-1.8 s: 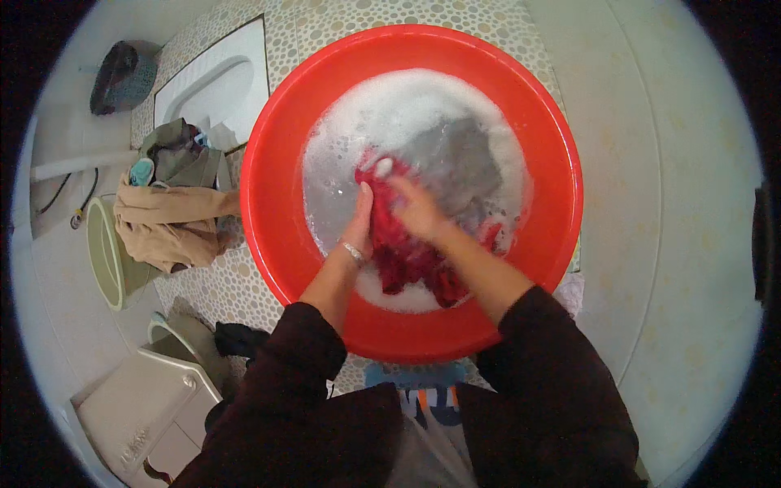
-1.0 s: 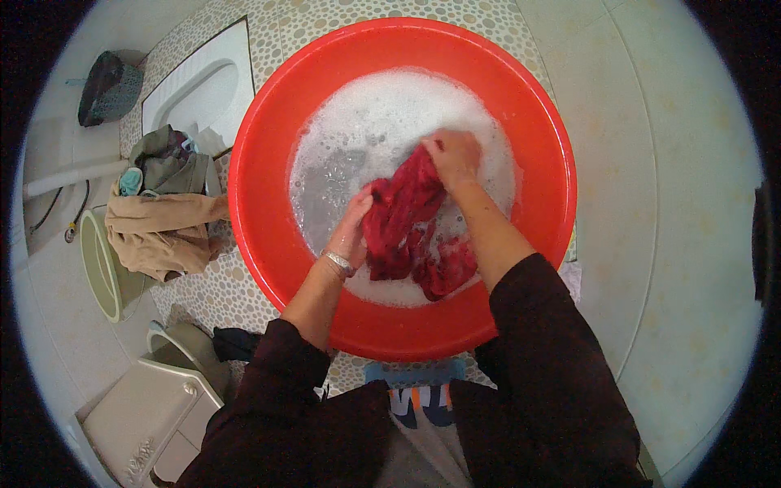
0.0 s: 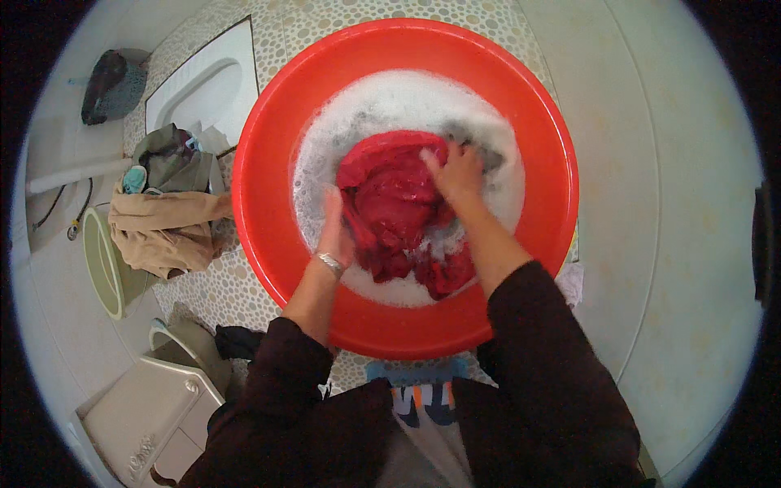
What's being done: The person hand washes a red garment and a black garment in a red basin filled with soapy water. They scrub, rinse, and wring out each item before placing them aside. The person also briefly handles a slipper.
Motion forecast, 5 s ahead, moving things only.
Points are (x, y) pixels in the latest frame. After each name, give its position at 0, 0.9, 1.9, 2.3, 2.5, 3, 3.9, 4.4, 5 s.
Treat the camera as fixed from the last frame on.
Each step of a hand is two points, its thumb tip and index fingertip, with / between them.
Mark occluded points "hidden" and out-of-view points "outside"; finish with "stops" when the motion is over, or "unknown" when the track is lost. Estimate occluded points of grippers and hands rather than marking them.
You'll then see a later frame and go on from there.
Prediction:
red garment: (393, 201) (398, 207) (353, 193) (387, 220) (395, 197) (385, 217) (386, 229) (413, 226) (393, 252)
left hand: (332, 187)/(365, 181) (366, 193)/(372, 189) (346, 201)/(367, 197) (384, 247)/(382, 233) (384, 277)/(389, 234) (350, 204)/(343, 197) (362, 192)/(383, 194) (371, 214)/(382, 214) (358, 193)/(382, 192)
right hand: (428, 159)/(444, 145) (424, 184)/(430, 148) (365, 238)/(364, 202) (351, 159)/(365, 136) (443, 183)/(467, 150) (467, 178)/(469, 164) (389, 208)/(400, 180) (432, 152)/(445, 135) (369, 185)/(394, 174)

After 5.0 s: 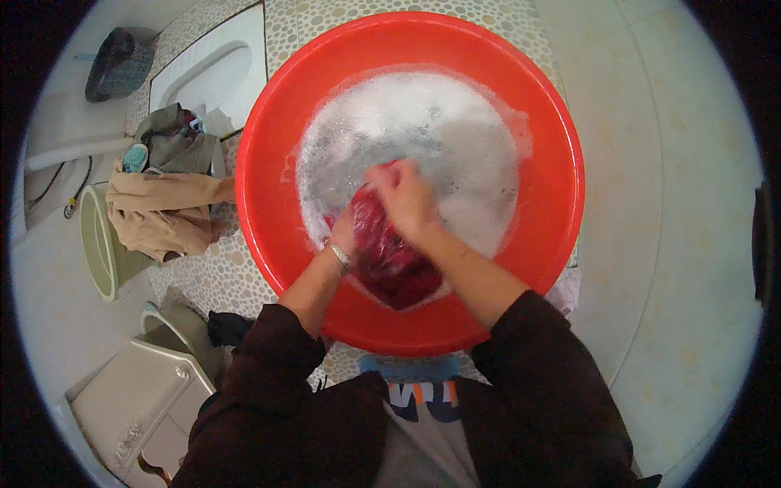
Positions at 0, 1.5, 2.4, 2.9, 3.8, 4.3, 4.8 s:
red garment: (390, 246) (358, 356) (369, 305) (302, 301) (412, 280) (420, 239) (376, 290)
left hand: (358, 186)/(382, 186) (294, 237)/(376, 207) (272, 215)/(390, 197) (317, 271)/(366, 274) (438, 294)/(439, 245) (399, 278)/(357, 207) (326, 295)/(413, 256)

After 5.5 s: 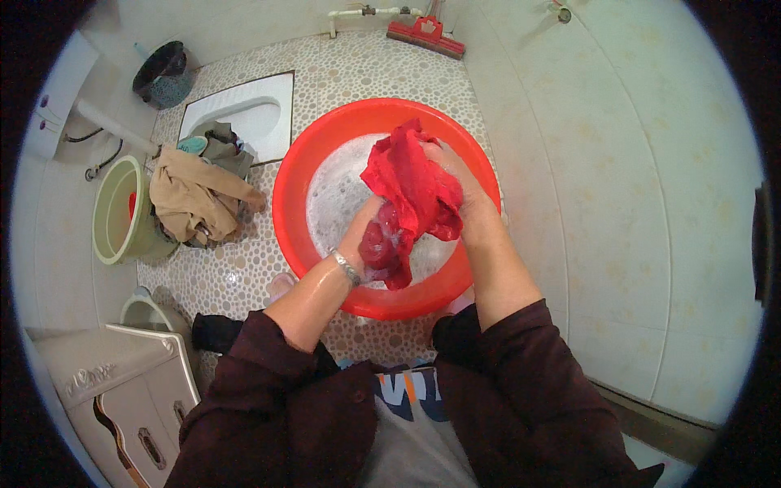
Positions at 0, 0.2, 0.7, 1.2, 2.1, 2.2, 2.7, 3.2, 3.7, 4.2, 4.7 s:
red garment: (409, 195) (401, 197) (402, 194) (420, 197) (394, 206) (395, 206) (392, 175) (373, 142) (378, 155) (417, 203) (415, 160)
left hand: (384, 188)/(406, 190) (377, 190)/(391, 190) (430, 225)/(381, 175) (391, 206)/(418, 215) (414, 230)/(370, 190) (416, 230)/(373, 189) (394, 192)/(384, 175) (378, 165)/(364, 157) (369, 155)/(373, 146) (424, 228)/(416, 184) (397, 201)/(372, 168)
right hand: (420, 140)/(405, 140) (403, 150)/(406, 154) (408, 154)/(431, 152) (481, 131)/(424, 120) (390, 180)/(400, 179) (394, 179)/(403, 176) (415, 126)/(438, 114) (400, 169)/(372, 189) (438, 140)/(397, 154) (418, 146)/(416, 154) (434, 163)/(430, 155)

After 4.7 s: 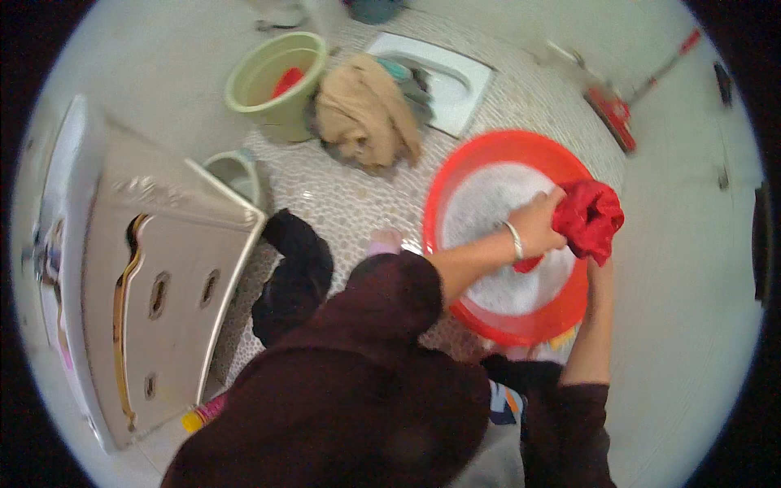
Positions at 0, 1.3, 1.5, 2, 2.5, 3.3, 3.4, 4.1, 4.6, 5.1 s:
red garment: (586, 220) (253, 28) (76, 93) (95, 146) stops
black garment: (294, 278) (294, 278) (294, 278) (294, 278) (294, 278) (294, 278) (294, 278) (309, 279) (348, 145) (621, 237)
beige cloth with blue stripes: hidden (58, 278) (58, 278) (58, 278) (73, 255) hidden hidden hidden hidden hidden
left hand: (563, 242)/(559, 204) (251, 68)/(220, 43) unknown
right hand: (594, 231)/(590, 222) (296, 90)/(290, 37) (202, 137)/(210, 95) (184, 199)/(193, 187) (207, 194)/(218, 189) (308, 161)/(325, 169) (374, 150)/(385, 152) (481, 227)/(483, 232) (405, 185)/(425, 154) (692, 235)/(675, 210)

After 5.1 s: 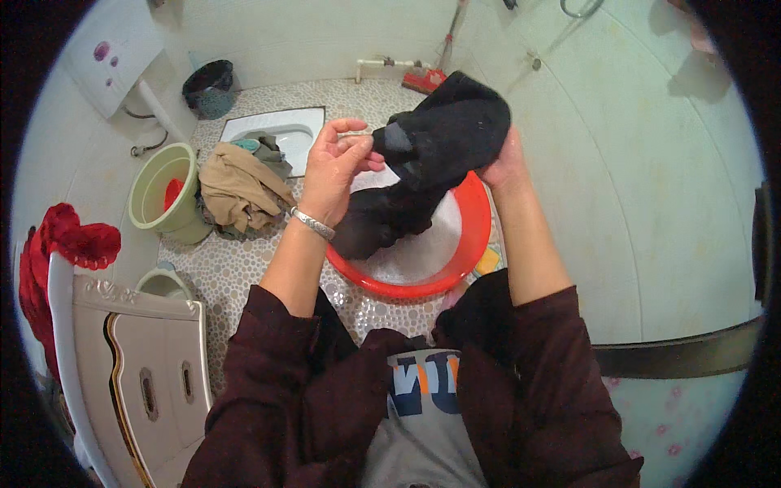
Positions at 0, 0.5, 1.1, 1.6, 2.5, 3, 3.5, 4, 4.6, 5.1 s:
black garment: (433, 149) (404, 213) (400, 226) (408, 218) (404, 219) (403, 239) (404, 229) (396, 251) (394, 210) (384, 235)
left hand: (366, 142)/(359, 132) (348, 211)/(342, 198) (385, 238)/(388, 219) (376, 202)/(369, 199) (375, 244)/(385, 231) (371, 239)/(370, 236) (380, 231)/(377, 222) (377, 261)/(370, 257) (351, 233)/(350, 226) (372, 245)/(378, 227)
right hand: (491, 111)/(466, 107) (425, 230)/(434, 211) (414, 227)/(405, 198) (407, 199)/(409, 190) (431, 243)/(425, 236) (406, 221)/(409, 215) (412, 215)/(416, 210) (400, 268)/(401, 258) (434, 195)/(436, 195) (403, 257)/(400, 252)

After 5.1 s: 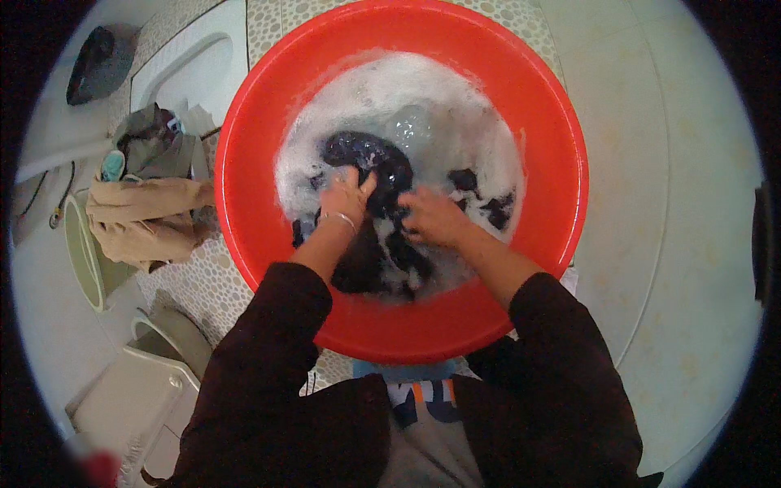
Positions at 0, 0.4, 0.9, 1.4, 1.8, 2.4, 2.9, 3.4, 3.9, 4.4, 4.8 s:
black garment: (378, 207) (372, 198) (384, 223) (397, 346) (411, 319) (355, 339) (326, 377) (387, 385) (370, 400) (359, 346) (355, 381)
left hand: (363, 213)/(369, 177) (328, 163)/(296, 139) (327, 189)/(334, 176) (235, 350)/(211, 349) (324, 312)/(297, 287) (256, 263)/(262, 252) (227, 359)/(219, 356) (296, 363)/(328, 308) (329, 250)/(417, 236) (316, 330)/(321, 247) (280, 391)/(294, 287)
right hand: (415, 237)/(410, 227) (437, 135)/(449, 132) (465, 188)/(467, 168) (644, 258)/(664, 244) (555, 275)/(557, 248) (490, 383)/(479, 378) (393, 358)/(400, 321) (529, 346)/(500, 345) outside (415, 399)/(410, 384) (491, 314)/(532, 208)

